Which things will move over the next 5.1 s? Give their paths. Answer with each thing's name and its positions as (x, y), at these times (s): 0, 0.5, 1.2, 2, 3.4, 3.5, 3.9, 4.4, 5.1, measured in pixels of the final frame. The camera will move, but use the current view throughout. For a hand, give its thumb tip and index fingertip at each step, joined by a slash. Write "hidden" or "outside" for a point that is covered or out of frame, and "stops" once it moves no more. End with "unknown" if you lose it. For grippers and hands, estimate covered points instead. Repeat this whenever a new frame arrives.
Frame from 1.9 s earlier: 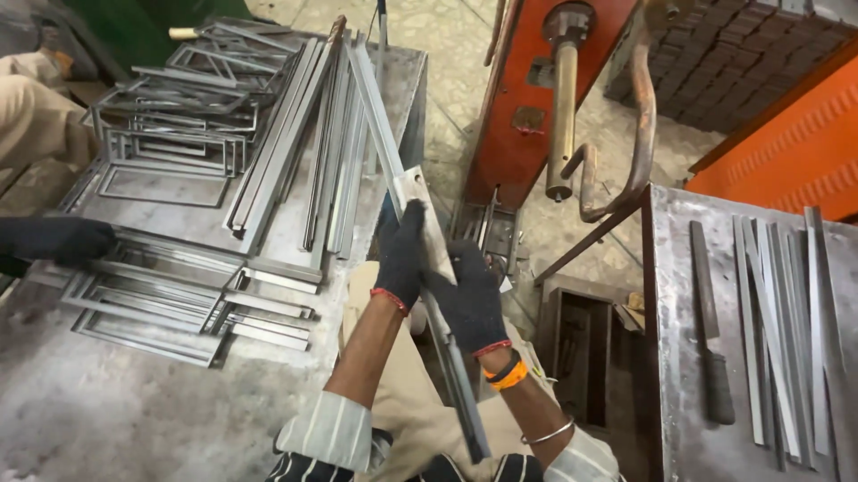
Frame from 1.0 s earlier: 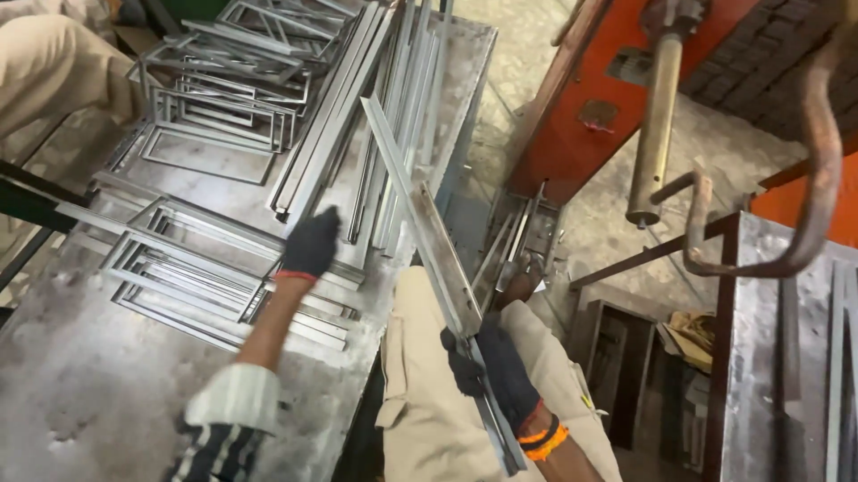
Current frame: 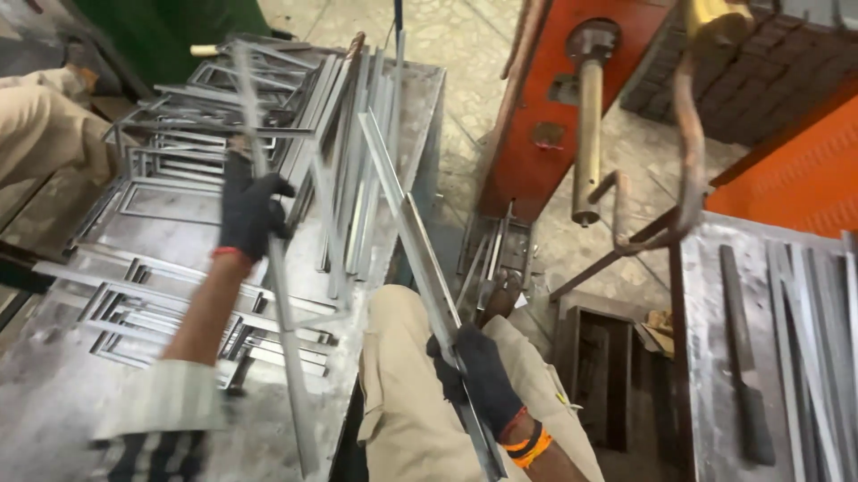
long steel channel strip: (434, 301) (507, 367) (715, 457) (764, 401) (741, 240) (733, 242) (734, 298) (763, 463) (651, 405)
rectangular steel frame with long rail: (288, 228) (467, 312) (726, 440) (758, 367) (765, 194) (752, 197) (749, 263) (730, 432) (624, 385)
left hand: (280, 187)/(248, 143) (416, 233)/(399, 189) (545, 344)/(535, 267) (576, 324)/(571, 252) (622, 197)/(620, 193) (621, 193)/(620, 187) (606, 237)/(613, 219) (556, 357)/(569, 327) (496, 330)/(504, 298)
right hand: (465, 324)/(433, 351) (505, 381)/(499, 360) (617, 463)/(595, 417) (640, 433)/(599, 438) (673, 281)/(647, 285) (669, 285)/(649, 275) (659, 343)/(633, 315) outside/(565, 431) (542, 432)/(531, 392)

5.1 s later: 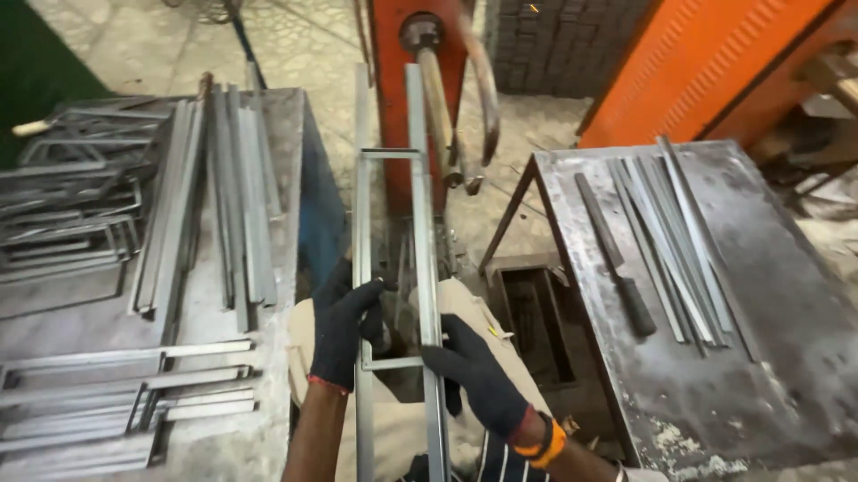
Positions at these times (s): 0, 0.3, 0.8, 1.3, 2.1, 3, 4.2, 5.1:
flat metal gauge plate with rod: hidden hidden hidden (295, 322) (383, 282) (368, 291) (307, 191) (314, 243)
long steel channel strip: (426, 268) (312, 258) (156, 313) outside (48, 464) hidden hidden hidden
rectangular steel frame with long rail: (394, 257) (275, 252) (99, 323) outside outside hidden hidden hidden
long steel channel strip: hidden hidden hidden hidden hidden hidden (308, 209) (313, 268)
left hand: (374, 283)/(376, 256) (292, 280)/(273, 246) (173, 320)/(151, 328) outside (262, 295)/(251, 303) (252, 312)/(239, 318) (347, 303)/(340, 288) (286, 218)/(314, 230)
right hand: (431, 351)/(423, 326) (364, 314)/(354, 285) (298, 347)/(332, 347) (323, 338)/(318, 353) (391, 299)/(386, 294) (378, 309)/(370, 288) (308, 223)/(320, 206) (344, 279)/(315, 304)

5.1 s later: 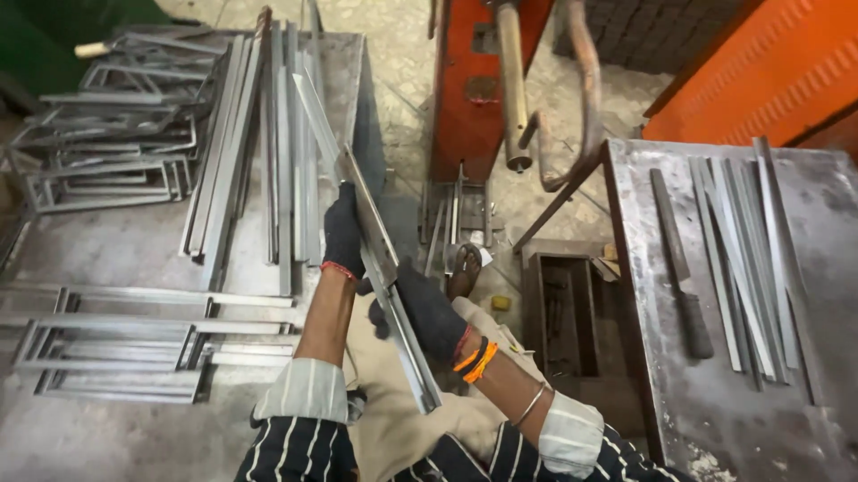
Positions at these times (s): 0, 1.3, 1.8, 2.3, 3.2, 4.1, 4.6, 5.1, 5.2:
flat metal gauge plate with rod: (371, 217) (381, 234) (400, 227) (433, 240) hidden hidden hidden hidden hidden
long steel channel strip: (367, 244) (378, 261) (402, 261) (437, 264) (627, 302) (665, 214) (668, 166) (672, 153) (672, 182)
rectangular steel frame with long rail: (107, 344) (138, 297) (296, 222) (393, 231) (599, 250) (604, 176) (599, 124) (601, 108) (598, 135)
left hand: (344, 184)/(369, 200) (185, 257)/(182, 252) (287, 144)/(266, 84) (350, 162)/(334, 129) (520, 259)/(510, 202) (534, 196)/(539, 180) (543, 147)/(543, 143) (545, 128)/(539, 123) (541, 151)/(537, 149)
right hand: (403, 263)/(368, 285) (420, 269)/(391, 308) (431, 283)/(402, 318) (458, 306)/(449, 315) (590, 337)/(562, 371) (600, 268)/(566, 246) (604, 206)/(573, 201) (605, 188)/(578, 220) (607, 208)/(577, 228)

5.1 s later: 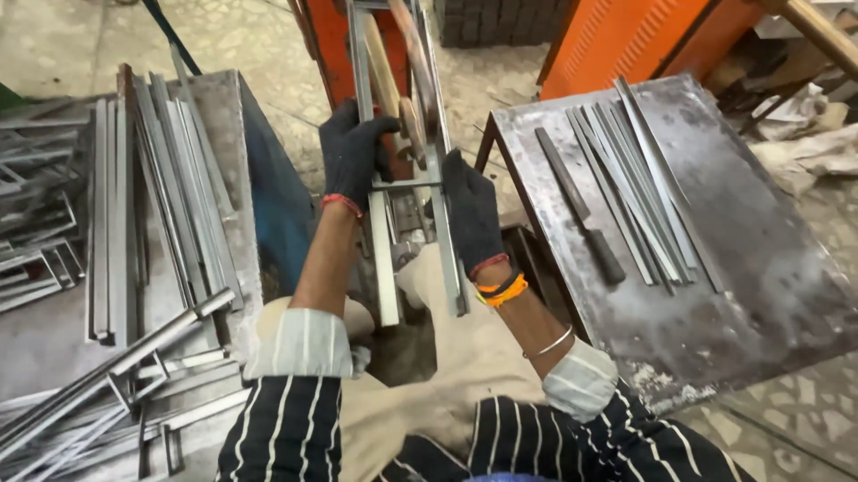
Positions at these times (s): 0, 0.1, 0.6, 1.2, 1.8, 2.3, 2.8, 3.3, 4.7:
flat metal gauge plate with rod: hidden hidden hidden hidden (290, 259) (204, 387) (255, 280) (320, 276) (327, 282)
long steel channel strip: (434, 120) (434, 145) (428, 257) (420, 261) (238, 284) outside outside outside hidden
rectangular steel frame with long rail: (395, 96) (394, 120) (393, 231) (385, 249) (201, 281) outside outside outside hidden
rectangular steel frame with long rail: (80, 399) (80, 399) (80, 399) (80, 399) (80, 399) (80, 399) (26, 444) (31, 457) (26, 469)
left hand: (389, 123)/(383, 121) (390, 146)/(387, 145) (373, 255)/(380, 249) (368, 273)/(374, 253) (241, 295)/(237, 286) outside (193, 349)/(174, 341) (199, 320)/(185, 334) (205, 294)/(189, 297)
right hand: (452, 163)/(444, 197) (455, 180)/(440, 204) (434, 321)/(424, 304) (418, 353)/(409, 340) (317, 311)/(346, 316) (240, 388)/(252, 411) (263, 298)/(256, 288) (323, 295)/(316, 286) (327, 300)/(318, 290)

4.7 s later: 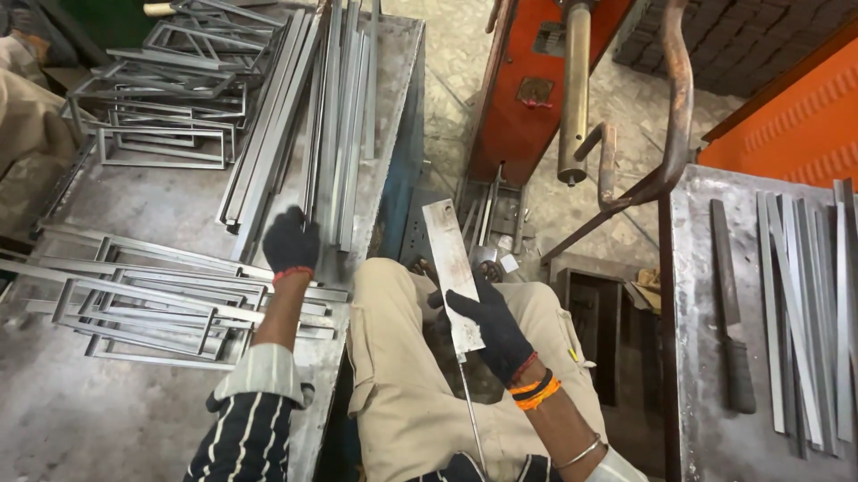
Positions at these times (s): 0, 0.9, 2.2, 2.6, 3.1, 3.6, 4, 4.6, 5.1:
flat metal gauge plate with rod: (453, 274) (447, 284) (418, 244) (349, 277) (391, 267) (401, 255) (428, 251) hidden hidden
long steel channel strip: hidden (335, 192) (403, 260) (350, 305) (394, 297) (400, 282) (429, 284) (496, 278) (607, 317)
rectangular steel frame with long rail: (137, 313) (137, 313) (137, 313) (137, 313) (140, 311) (196, 250) (358, 232) (477, 255) (657, 343)
left hand: (316, 223)/(302, 220) (351, 279)/(343, 265) (390, 211)/(407, 214) (307, 241)/(338, 249) (207, 299)/(218, 294) (204, 202)/(202, 195) (311, 155)/(300, 131) (426, 157)/(419, 113) (557, 273)/(567, 254)
right hand: (450, 295)/(439, 277) (445, 304)/(436, 285) (425, 285)/(436, 261) (397, 329)/(365, 366) (431, 308)/(410, 341) (440, 305)/(416, 341) (451, 320)/(421, 348) (527, 328)/(516, 322) (612, 404)/(571, 422)

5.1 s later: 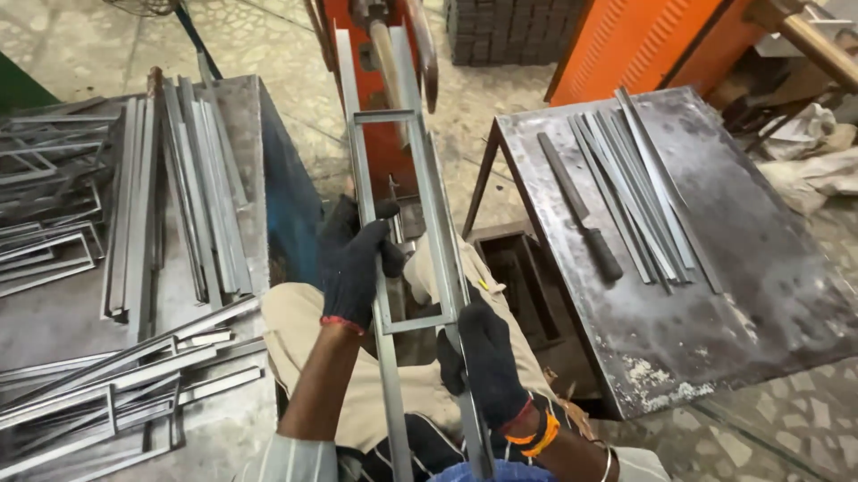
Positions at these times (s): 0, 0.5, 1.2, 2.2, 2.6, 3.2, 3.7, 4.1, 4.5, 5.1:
long steel channel strip: (440, 241) (451, 218) (444, 190) (441, 102) (433, 107) (441, 208) (443, 254) (447, 252) (434, 230) (327, 210)
rectangular steel frame with long rail: (399, 221) (425, 180) (416, 141) (413, 51) (399, 59) (413, 172) (420, 242) (425, 250) (415, 234) (303, 215)
left hand: (383, 221)/(388, 204) (393, 189)/(399, 174) (395, 176)/(401, 171) (388, 109)/(389, 112) (385, 119)/(384, 119) (387, 215)/(391, 207) (386, 267)/(386, 237) (391, 270)/(394, 270) (380, 243)/(380, 245) (299, 236)/(293, 228)
right hand: (467, 305)/(449, 336) (473, 262)/(454, 290) (460, 249)/(444, 271) (450, 128)/(442, 156) (452, 136)/(447, 170) (455, 262)/(449, 235) (454, 316)/(447, 283) (452, 319)/(446, 289) (441, 288)/(428, 269) (350, 257)/(345, 248)

